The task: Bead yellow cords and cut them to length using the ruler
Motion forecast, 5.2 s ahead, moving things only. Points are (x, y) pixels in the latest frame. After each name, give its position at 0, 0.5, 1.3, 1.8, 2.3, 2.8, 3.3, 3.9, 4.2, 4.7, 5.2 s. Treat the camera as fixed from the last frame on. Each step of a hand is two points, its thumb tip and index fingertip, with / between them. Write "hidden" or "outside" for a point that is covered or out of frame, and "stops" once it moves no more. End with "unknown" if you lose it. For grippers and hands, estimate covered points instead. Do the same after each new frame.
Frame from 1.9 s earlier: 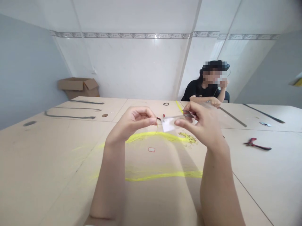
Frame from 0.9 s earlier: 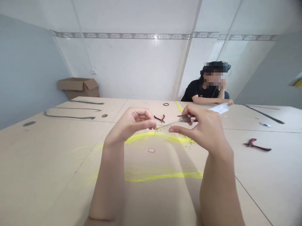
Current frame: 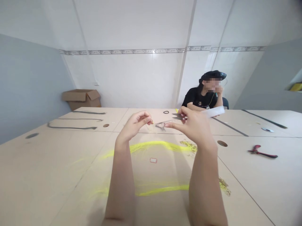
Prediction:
left hand: (153, 117)/(150, 123) (153, 120)/(150, 123) (153, 122)/(148, 125) stops

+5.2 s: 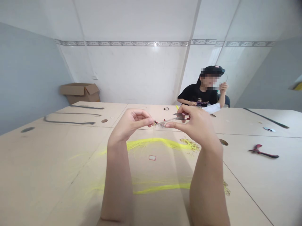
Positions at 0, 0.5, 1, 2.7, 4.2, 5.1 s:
clear plastic ruler: (188, 116) (188, 116) (188, 117) (180, 112) (270, 204) (269, 199)
small metal thread snips: (181, 116) (181, 116) (181, 117) (172, 113) (252, 171) (165, 114)
thin yellow beaded cord: (155, 124) (155, 125) (155, 125) (156, 122) (155, 122) (159, 117)
left hand: (155, 120)/(152, 125) (155, 120)/(153, 125) (155, 120)/(153, 125) (156, 117)/(153, 121) (159, 117)/(154, 121) (160, 111)/(159, 118)
right hand: (164, 124)/(179, 119) (163, 123)/(180, 120) (164, 123)/(181, 119) (160, 119)/(161, 122) (240, 167)/(259, 171) (165, 118)/(160, 118)

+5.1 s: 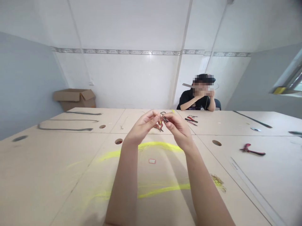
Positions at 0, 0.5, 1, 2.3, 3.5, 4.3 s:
small metal thread snips: (165, 118) (175, 123) stops
thin yellow beaded cord: (159, 121) (167, 125) stops
left hand: (161, 115)/(159, 122) (171, 117)/(167, 122) stops
right hand: (165, 121)/(161, 122) (170, 124)/(168, 124) (170, 126)/(168, 125) stops

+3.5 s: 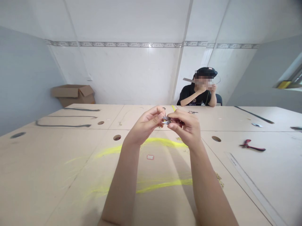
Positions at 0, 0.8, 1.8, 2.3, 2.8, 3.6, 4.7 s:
small metal thread snips: (172, 121) (172, 121) (186, 107) (168, 113) (178, 112) (192, 110) (235, 163)
thin yellow beaded cord: (163, 122) (163, 122) (163, 113) (158, 119) (158, 119) (166, 120) (166, 167)
left hand: (166, 114)/(163, 120) (167, 114)/(163, 121) (158, 109)/(155, 116) (160, 112)/(157, 119) (158, 112)/(155, 119) (160, 119)/(161, 126) (118, 164)/(110, 162)
right hand: (166, 124)/(167, 124) (166, 124)/(165, 124) (177, 111)/(174, 113) (159, 117)/(161, 121) unknown

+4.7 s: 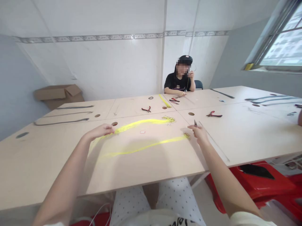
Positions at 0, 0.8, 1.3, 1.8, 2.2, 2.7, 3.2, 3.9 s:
small metal thread snips: (195, 124) (189, 123) (169, 119) (171, 121) (170, 121) (165, 107) (154, 101) (152, 99)
thin yellow beaded cord: hidden hidden hidden hidden hidden (155, 110) (149, 107) (145, 102)
right hand: (190, 123)/(191, 127) (183, 125)/(185, 127) (167, 121)/(169, 121) (169, 123)/(171, 124) (169, 124)/(171, 124) (164, 112)/(165, 113) (150, 104)/(152, 105) (144, 100)/(146, 102)

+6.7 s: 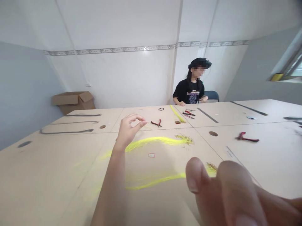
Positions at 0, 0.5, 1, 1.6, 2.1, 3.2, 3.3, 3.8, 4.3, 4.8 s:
clear plastic ruler: (245, 171) (245, 171) (221, 154) (167, 118) (167, 123) stops
small metal thread snips: (247, 149) (248, 150) (222, 138) (180, 120) (186, 123) stops
thin yellow beaded cord: (147, 122) (147, 120) (144, 123) (144, 130) (151, 137) stops
left hand: (147, 121)/(144, 123) (147, 118)/(144, 120) (145, 122)/(142, 124) (143, 126)/(139, 129) (152, 134)/(147, 136) stops

